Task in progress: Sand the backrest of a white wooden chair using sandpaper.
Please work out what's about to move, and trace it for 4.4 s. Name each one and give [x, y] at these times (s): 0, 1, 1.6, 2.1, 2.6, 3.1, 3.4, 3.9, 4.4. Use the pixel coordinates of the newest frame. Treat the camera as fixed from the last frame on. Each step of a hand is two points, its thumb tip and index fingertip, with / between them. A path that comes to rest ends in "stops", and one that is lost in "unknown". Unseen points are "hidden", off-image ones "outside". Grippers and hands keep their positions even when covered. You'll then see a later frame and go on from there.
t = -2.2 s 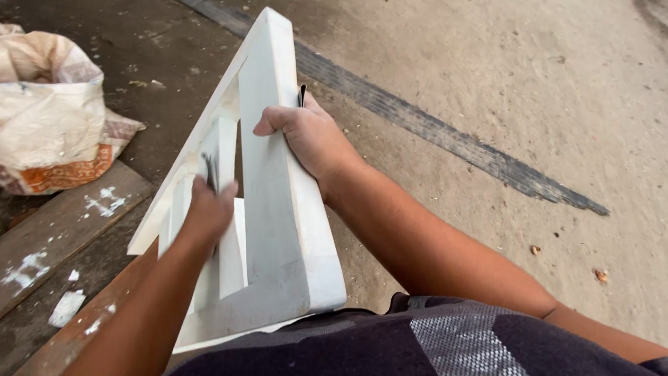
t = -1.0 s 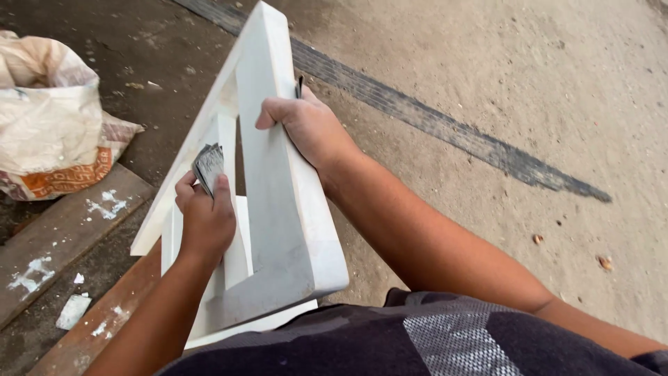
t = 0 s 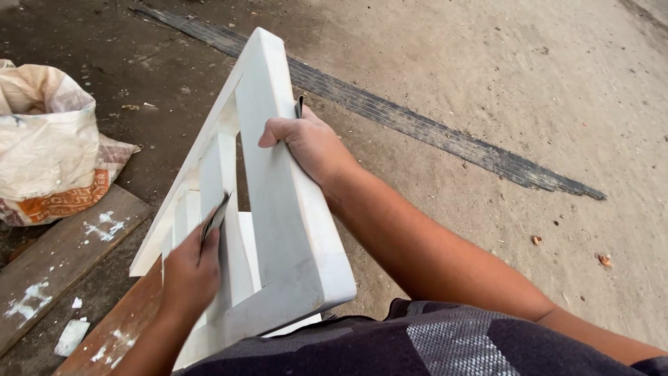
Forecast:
white wooden chair: [256, 209] [230, 218] [224, 221] [221, 224] [237, 214] [238, 210] [251, 208] [249, 213] [236, 216]
folded gray sandpaper: [216, 216] [218, 227] [212, 149] [215, 234] [221, 261] [200, 172] [213, 223] [220, 153] [214, 209]
dark gray sandpaper piece: [300, 107] [305, 102] [312, 100] [311, 105] [314, 107] [296, 96] [299, 97] [307, 93] [317, 94]
left hand: [215, 218]/[217, 208] [214, 239]/[217, 213] [212, 164]/[212, 161] [209, 251]/[211, 225] [216, 282]/[215, 264] [203, 191]/[201, 189] [213, 234]/[214, 228] [216, 180]/[221, 184] [214, 238]/[219, 220]
right hand: [266, 137]/[270, 111] [272, 134]/[274, 120] [282, 130]/[278, 129] [279, 137]/[285, 121] [282, 135]/[284, 109] [266, 132]/[269, 110] [265, 129]/[270, 101] [272, 131]/[274, 83] [290, 125]/[289, 79]

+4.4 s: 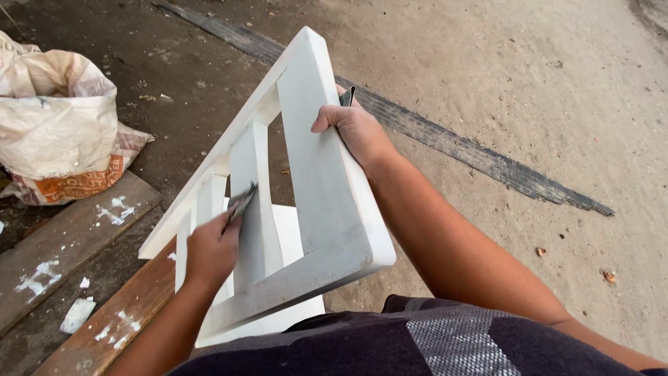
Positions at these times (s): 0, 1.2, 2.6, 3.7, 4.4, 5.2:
white wooden chair: [266, 207] [257, 207] [275, 213] [298, 215] [293, 219] [278, 211]
folded gray sandpaper: [241, 202] [239, 169] [297, 260] [287, 262] [248, 269] [227, 260]
left hand: [240, 228]/[245, 212] [233, 192]/[237, 173] [277, 308]/[297, 255] [288, 294]/[282, 262] [263, 270]/[258, 243] [243, 266]/[238, 268]
right hand: [322, 125]/[320, 82] [313, 133]/[313, 83] [321, 125]/[319, 96] [313, 124]/[298, 113] [312, 119]/[294, 110] [319, 124]/[299, 120]

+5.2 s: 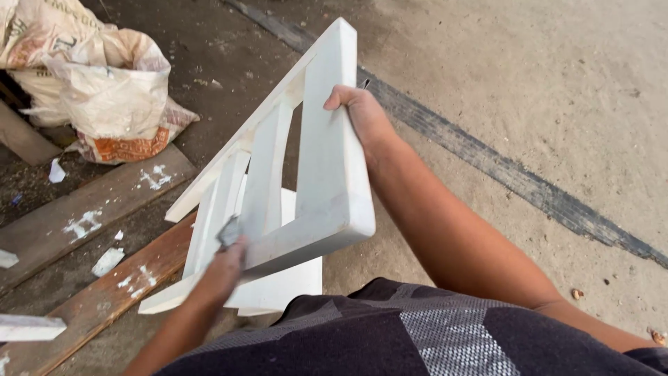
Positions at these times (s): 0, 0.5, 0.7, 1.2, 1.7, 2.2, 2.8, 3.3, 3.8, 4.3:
white wooden chair: [280, 188] [288, 193] [288, 194] [324, 202] [312, 220] [299, 217] [316, 206] [311, 206] [337, 209] [369, 243]
folded gray sandpaper: [230, 232] [190, 252] [217, 247] [338, 81] [324, 159] [243, 18] [350, 47] [336, 52] [344, 200] [344, 205]
dark gray sandpaper piece: [365, 85] [361, 87] [358, 84] [376, 77] [350, 43] [263, 152] [332, 122] [380, 101] [395, 96] [378, 103]
left hand: [242, 240]/[239, 243] [204, 250]/[210, 261] [230, 247]/[229, 256] [355, 104]/[350, 99] [347, 169]/[332, 128] [259, 19]/[276, 36] [370, 60]/[372, 76] [348, 63]/[351, 86] [372, 200]/[358, 183] [371, 221]/[353, 205]
right hand: [328, 108]/[314, 105] [324, 106]/[310, 107] [320, 107]/[307, 105] [356, 68]/[332, 87] [325, 41]/[325, 29] [300, 95]/[272, 128] [375, 61]/[344, 77] [370, 92]/[350, 97] [381, 82]/[370, 82] [352, 129]/[349, 93]

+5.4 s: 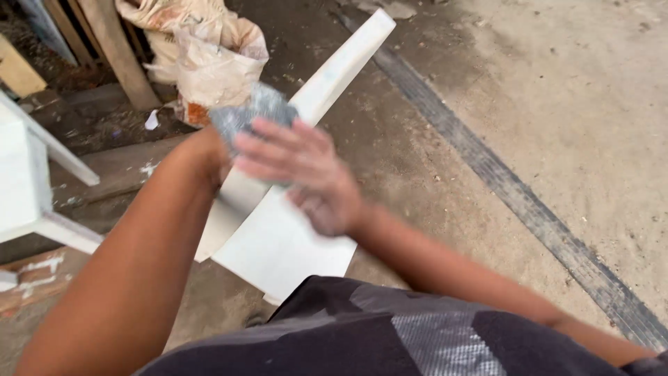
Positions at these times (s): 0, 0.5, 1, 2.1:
white wooden chair: [282, 198] [292, 182] [288, 178] [296, 184]
folded gray sandpaper: hidden [262, 104] [270, 92] [280, 97]
dark gray sandpaper piece: [254, 123] [220, 165] [354, 14] [377, 12]
left hand: [283, 117]/[297, 125] [276, 120]/[288, 122] [286, 108]/[304, 125] [301, 112]/[318, 132]
right hand: [295, 156]/[258, 131] [248, 200]/[216, 177] [338, 30]/[328, 30] [375, 26]/[356, 19]

